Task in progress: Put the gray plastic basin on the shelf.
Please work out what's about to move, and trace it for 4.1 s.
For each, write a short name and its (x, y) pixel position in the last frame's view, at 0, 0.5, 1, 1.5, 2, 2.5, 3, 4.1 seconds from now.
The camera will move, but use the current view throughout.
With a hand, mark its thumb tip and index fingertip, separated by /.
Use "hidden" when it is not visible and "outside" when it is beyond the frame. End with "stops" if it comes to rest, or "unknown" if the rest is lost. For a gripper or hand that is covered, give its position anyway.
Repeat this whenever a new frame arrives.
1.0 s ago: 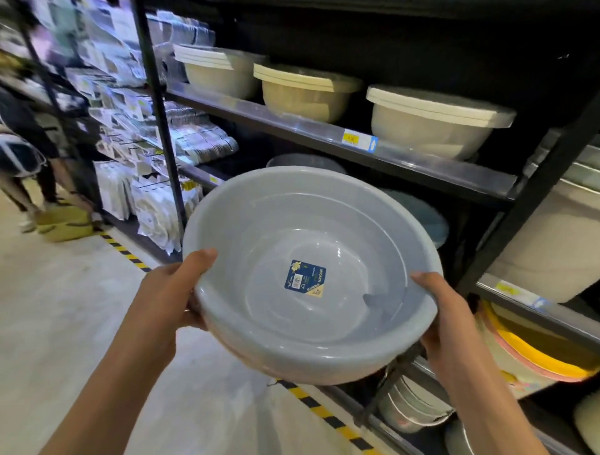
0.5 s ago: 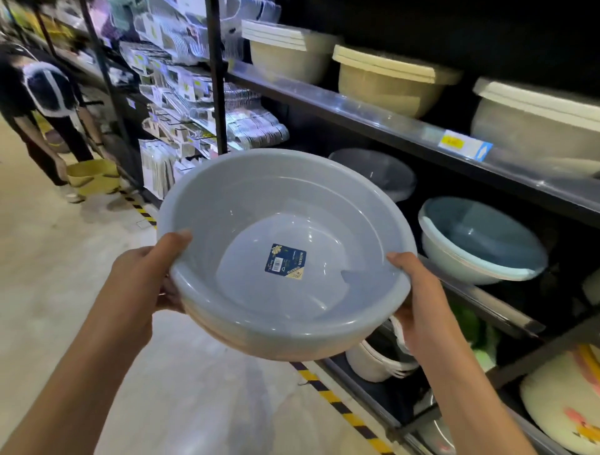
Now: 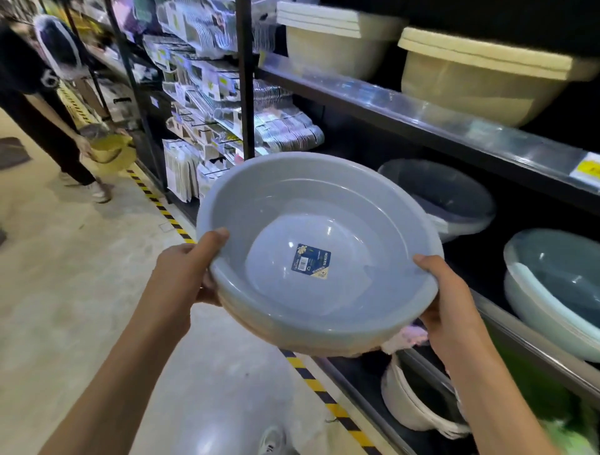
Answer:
stack of gray and pink plastic basins: (319, 251) (302, 179) (296, 158) (312, 149) (321, 146) (325, 152) (324, 156) (327, 151)
left hand: (223, 234)/(232, 258) (240, 161)/(244, 185) (255, 135)/(256, 157) (279, 127)/(276, 143) (291, 121)/(291, 139) (295, 126)/(295, 143) (295, 129)/(296, 149) (300, 135)/(300, 147)
right hand: (412, 259)/(402, 261) (361, 185)/(355, 186) (340, 171)/(335, 172) (353, 160)/(350, 167) (360, 157)/(358, 157) (360, 159)/(361, 165) (357, 167)/(358, 174) (352, 163)/(347, 174)

